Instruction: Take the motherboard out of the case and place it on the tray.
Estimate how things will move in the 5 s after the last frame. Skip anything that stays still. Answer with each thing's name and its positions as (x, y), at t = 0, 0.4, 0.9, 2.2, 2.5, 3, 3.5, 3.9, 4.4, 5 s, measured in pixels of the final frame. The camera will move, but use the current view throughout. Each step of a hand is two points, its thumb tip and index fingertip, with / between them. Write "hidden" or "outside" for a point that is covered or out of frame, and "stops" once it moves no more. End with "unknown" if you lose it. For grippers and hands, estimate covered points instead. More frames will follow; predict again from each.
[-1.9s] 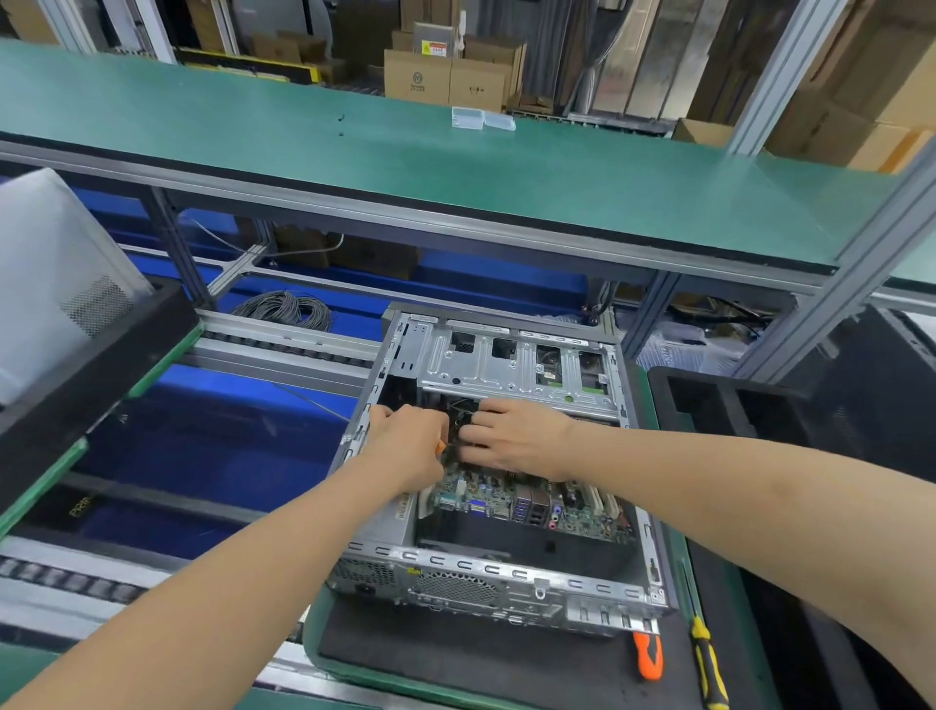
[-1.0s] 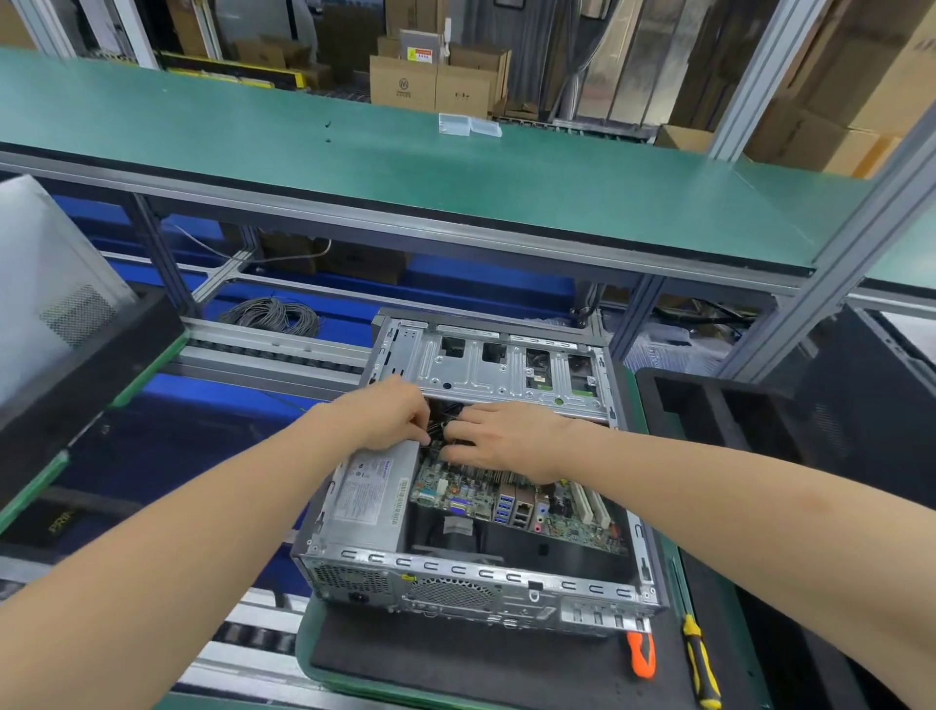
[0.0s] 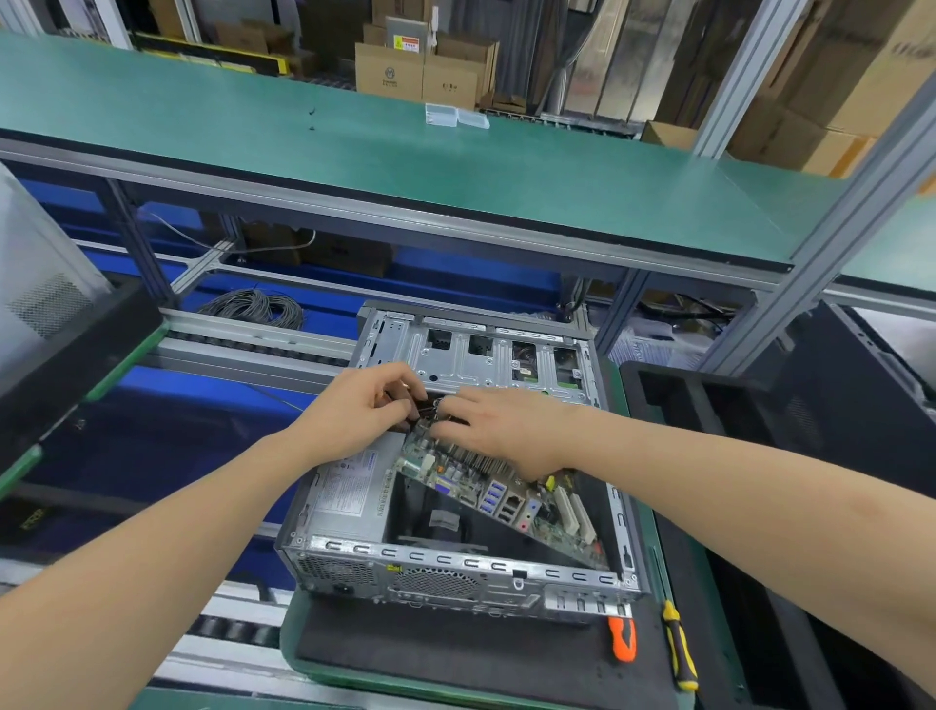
green motherboard with cooling fan: (505, 468) (499, 468) (529, 428) (493, 540) (492, 539) (510, 538) (511, 501) (542, 519) (614, 484) (607, 447)
bundle of internal cables with connectors: (421, 410) (414, 403) (397, 421) (377, 425) (376, 385) (397, 398) (401, 354) (424, 374) (453, 416) (476, 473)
left hand: (407, 404)/(424, 403) (404, 364)/(417, 394) (428, 361)/(439, 366) (401, 399)/(376, 410) (393, 356)/(377, 364) (431, 442)/(436, 431) (434, 343)/(440, 367) (435, 348)/(463, 360) (443, 448)/(467, 424) (500, 456)/(513, 463)
right hand: (523, 460)/(445, 426) (504, 440)/(432, 413) (531, 450)/(439, 370) (455, 502)/(416, 475) (461, 510)/(416, 475) (483, 499)/(425, 466) (481, 457)/(424, 432) (499, 464)/(454, 447) (623, 446)/(544, 408) (630, 419)/(549, 378)

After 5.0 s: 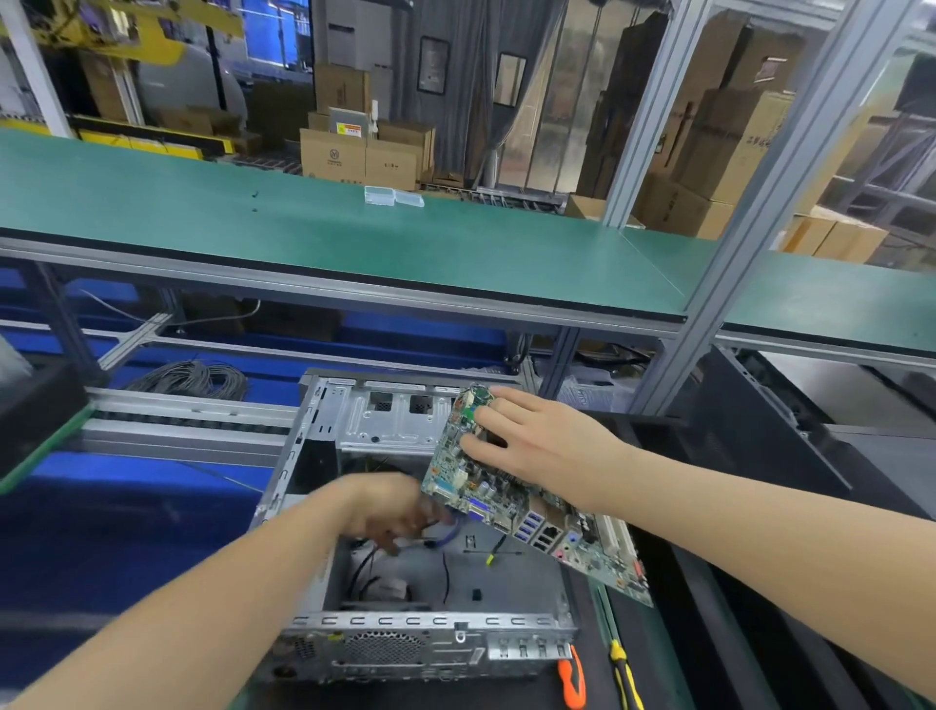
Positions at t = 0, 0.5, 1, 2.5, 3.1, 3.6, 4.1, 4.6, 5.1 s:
green motherboard with cooling fan: (534, 490) (471, 496) (451, 522) (443, 515) (472, 435) (472, 423) (471, 417) (461, 509) (452, 678)
open metal computer case: (417, 534) (417, 534) (417, 534) (416, 520) (447, 442) (446, 432) stops
bundle of internal cables with connectors: (417, 530) (435, 415) stops
left hand: (439, 510)/(453, 516) (394, 446)/(419, 457) (361, 477)/(381, 481) (304, 463)/(310, 441) (362, 390)/(370, 377) (370, 381)/(360, 355) (404, 367)/(412, 354) (367, 420)/(373, 446) (360, 611)/(348, 660)
right hand: (548, 463)/(474, 431) (470, 484)/(410, 460) (440, 519)/(374, 436) (528, 444)/(534, 457) (542, 385)/(546, 401) (543, 375)/(551, 374) (441, 419)/(444, 347) (413, 532)/(412, 418) outside/(393, 590)

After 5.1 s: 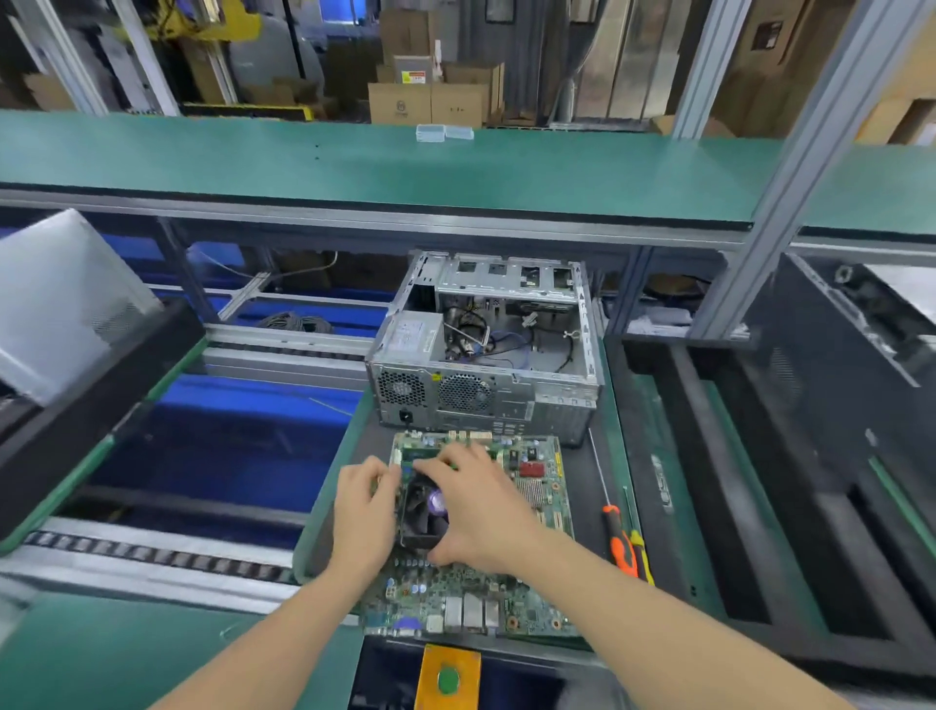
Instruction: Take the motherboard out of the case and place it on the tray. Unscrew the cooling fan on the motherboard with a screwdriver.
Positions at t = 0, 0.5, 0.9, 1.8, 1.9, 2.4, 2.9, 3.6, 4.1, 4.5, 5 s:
green motherboard with cooling fan: (471, 530) (476, 523) (481, 519) stops
yellow and black screwdriver: (641, 559) (641, 559) (641, 559) (634, 566) (636, 569) (606, 451) (520, 437) (520, 433) (513, 433) (509, 441) (507, 448)
left hand: (394, 470)/(383, 501) (418, 460)/(413, 477) (419, 456)/(420, 465) (603, 554)/(626, 532) (604, 557)/(626, 529) (475, 454)/(508, 431) (462, 471)/(487, 473) (466, 472)/(489, 472) (479, 475)/(506, 470) (505, 471)/(498, 485) (505, 458)/(508, 463)
right hand: (426, 556)/(419, 453) (439, 540)/(439, 456) (438, 537)/(444, 448) (638, 560)/(658, 578) (636, 560)/(660, 571) (601, 456)/(611, 459) (509, 430)/(530, 438) (508, 425)/(529, 434) (500, 449)/(506, 435) (503, 431)/(522, 441) (498, 433)/(510, 428)

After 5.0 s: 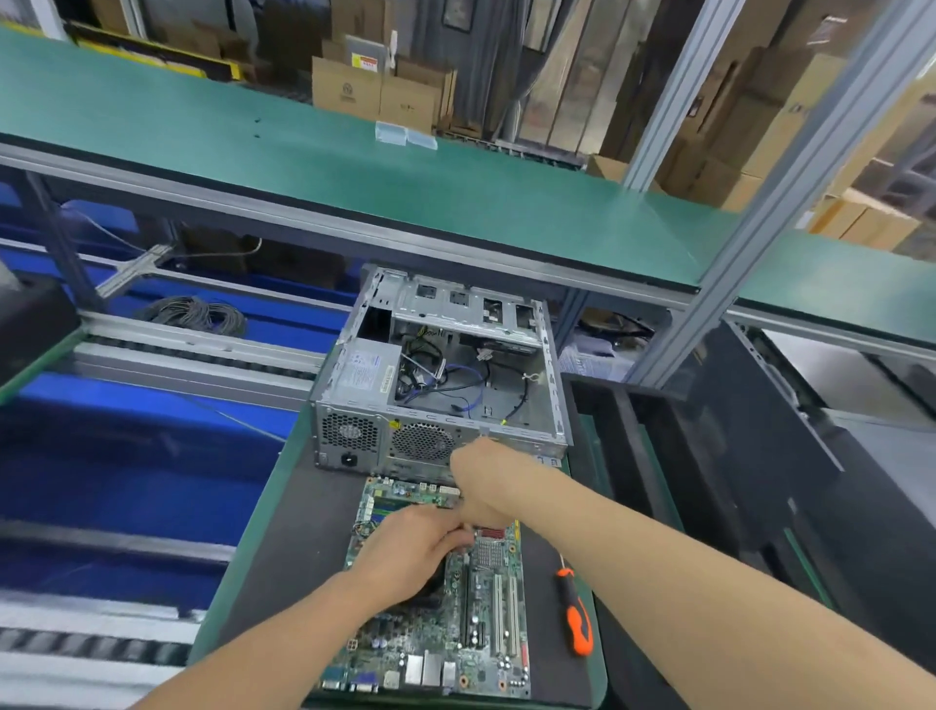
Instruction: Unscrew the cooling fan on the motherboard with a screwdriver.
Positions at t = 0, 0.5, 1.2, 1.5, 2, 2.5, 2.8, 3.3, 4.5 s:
left hand: (470, 529)/(469, 531) (458, 534)/(459, 550) (466, 531)/(456, 551) (462, 525)/(465, 532) (459, 534)/(466, 539) (471, 534)/(448, 554) (469, 531)/(459, 540) (467, 537)/(454, 555) (461, 538)/(451, 551)
right hand: (465, 501)/(483, 500) (475, 520)/(468, 518) (479, 509)/(494, 526) (453, 494)/(451, 488) (456, 523)/(476, 496) (466, 515)/(495, 532) (460, 506)/(459, 498) (434, 503)/(483, 493) (451, 504)/(491, 514)

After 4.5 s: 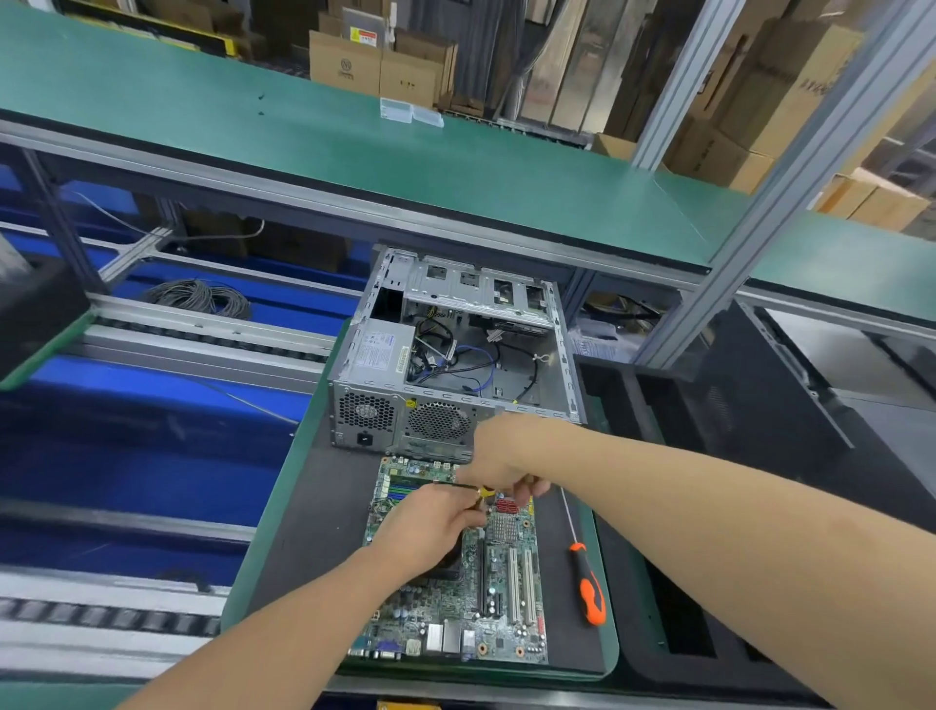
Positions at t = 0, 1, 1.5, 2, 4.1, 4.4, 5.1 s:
left hand: (478, 511)/(468, 524) (440, 510)/(479, 515) (450, 524)/(477, 527) (412, 516)/(423, 527) unknown
right hand: (470, 478)/(510, 487) (489, 476)/(490, 467) (488, 530)/(501, 518) (403, 524)/(428, 514) (377, 548)/(374, 539) (377, 525)/(416, 530) (378, 513)/(372, 526)

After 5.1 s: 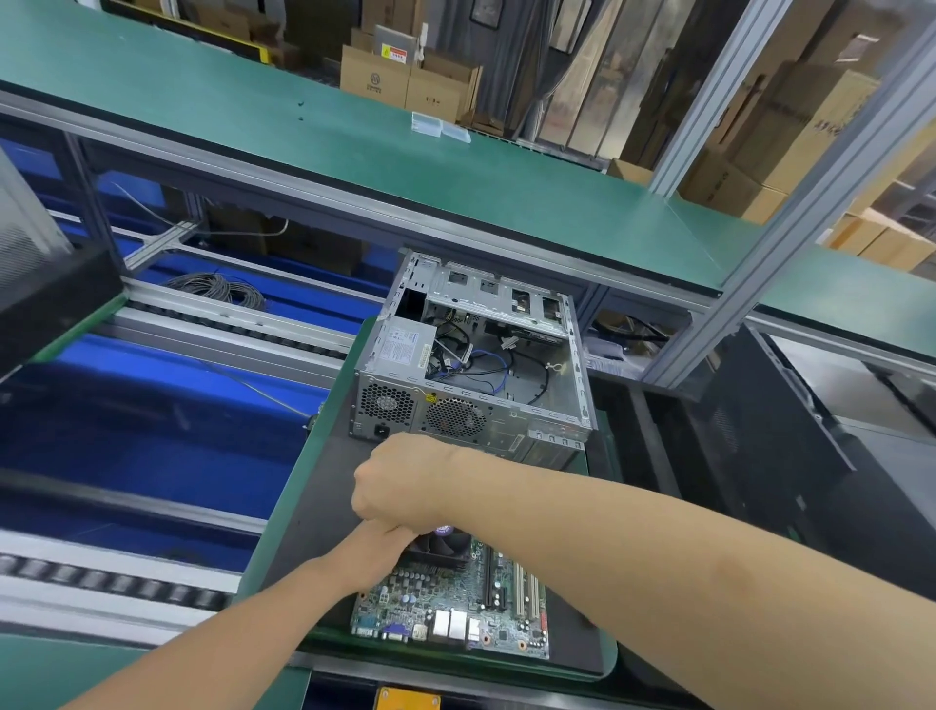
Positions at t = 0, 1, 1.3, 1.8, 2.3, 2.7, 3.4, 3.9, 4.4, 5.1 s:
left hand: (425, 518)/(439, 497) (432, 522)/(437, 502) (431, 506)/(435, 515) (422, 511)/(439, 517) (440, 514)/(445, 502) (436, 504)/(454, 494) (423, 532)/(438, 506) (409, 522)/(415, 515) (413, 521)/(424, 516) (409, 526)/(416, 526)
right hand: (399, 495)/(393, 507) (387, 483)/(382, 484) (406, 478)/(396, 491) (394, 479)/(426, 501) (407, 481)/(404, 490) (396, 508)/(400, 481) (411, 486)/(409, 487) (415, 505)/(404, 499) (411, 493)/(429, 484) (408, 489)/(432, 503)

